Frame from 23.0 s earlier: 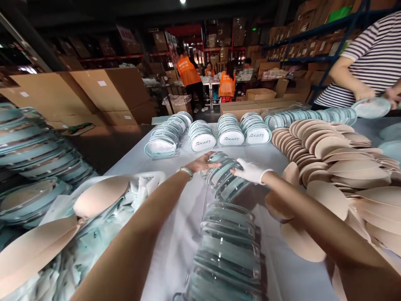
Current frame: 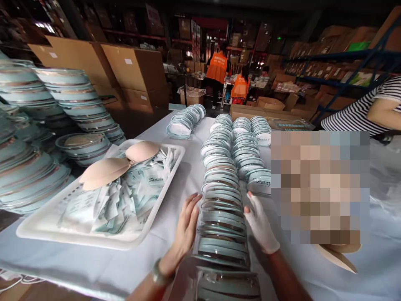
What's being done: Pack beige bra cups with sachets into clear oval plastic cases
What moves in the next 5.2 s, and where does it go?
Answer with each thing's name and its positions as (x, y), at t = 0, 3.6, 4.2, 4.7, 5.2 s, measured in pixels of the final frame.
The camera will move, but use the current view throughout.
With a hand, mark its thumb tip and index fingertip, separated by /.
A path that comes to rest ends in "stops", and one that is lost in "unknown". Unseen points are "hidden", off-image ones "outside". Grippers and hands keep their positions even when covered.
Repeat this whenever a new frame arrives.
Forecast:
clear oval plastic case: hidden (234, 213) (234, 223) stops
clear oval plastic case: hidden (231, 243) (226, 237) (230, 262) (233, 251)
left hand: (199, 207)/(204, 198) (229, 229)/(236, 210) (230, 226)/(228, 199) (215, 283)/(211, 247) (220, 276)/(215, 242)
right hand: (240, 205)/(244, 189) (253, 265)/(250, 267) (252, 265)/(250, 269) (264, 255)/(260, 256) (261, 269)/(259, 263)

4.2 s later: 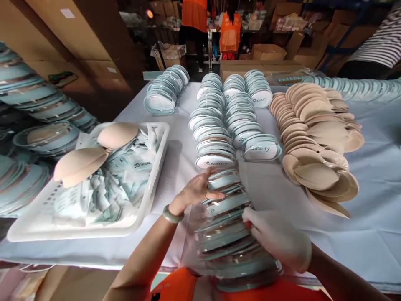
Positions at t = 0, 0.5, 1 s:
clear oval plastic case: (226, 207) (232, 225) (234, 219)
left hand: (228, 196)/(225, 170) (220, 243)/(213, 215) (224, 238)/(215, 212)
right hand: (252, 227)/(251, 230) (264, 217)/(260, 218) (261, 233)/(259, 227)

